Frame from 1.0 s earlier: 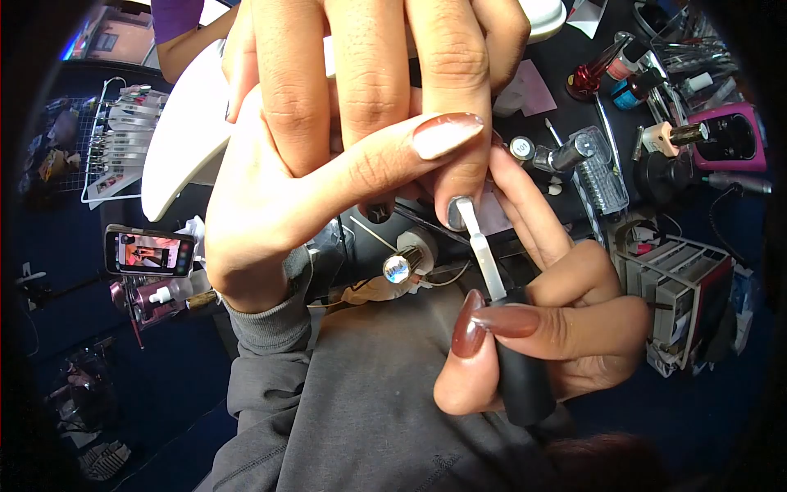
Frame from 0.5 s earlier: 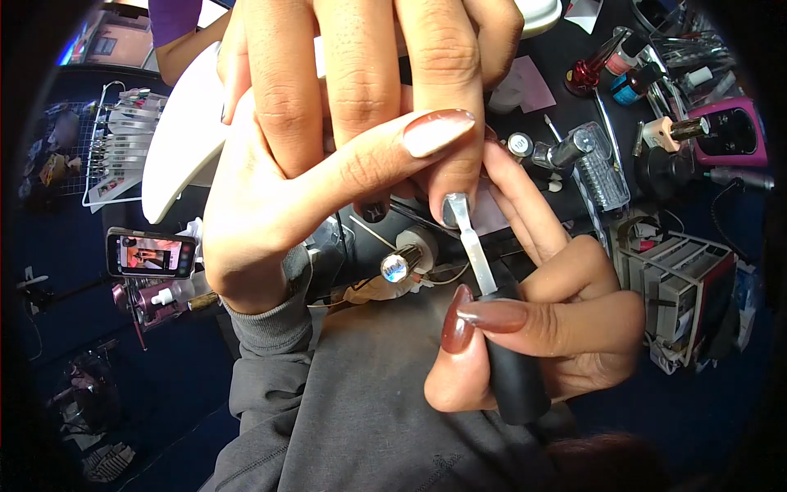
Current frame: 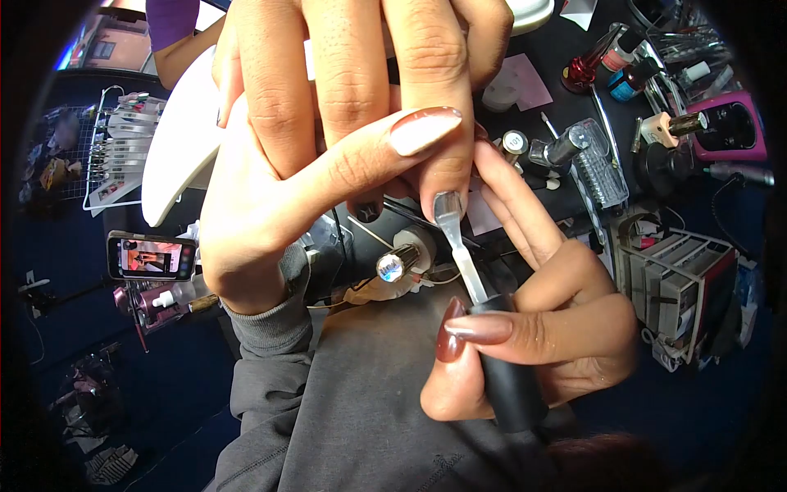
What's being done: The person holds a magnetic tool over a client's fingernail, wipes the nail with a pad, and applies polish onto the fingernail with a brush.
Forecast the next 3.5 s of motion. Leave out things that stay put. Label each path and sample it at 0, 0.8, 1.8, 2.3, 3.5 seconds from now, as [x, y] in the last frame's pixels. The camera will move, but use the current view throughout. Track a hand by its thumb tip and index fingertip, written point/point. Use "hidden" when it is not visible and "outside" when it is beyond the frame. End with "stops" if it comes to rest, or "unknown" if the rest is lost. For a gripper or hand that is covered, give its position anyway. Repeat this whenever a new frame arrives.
nail polish brush with black cap: [496, 325] [501, 321] [567, 367] [578, 345] [479, 188]
left hand: [374, 112]/[343, 121] [342, 126]/[375, 69] [397, 124]/[423, 129] [236, 209]/[317, 156] [144, 416]/[196, 469]
right hand: [447, 345]/[445, 339] [461, 340]/[450, 340] [496, 376]/[572, 358] [565, 329]/[592, 299] [474, 196]/[487, 165]

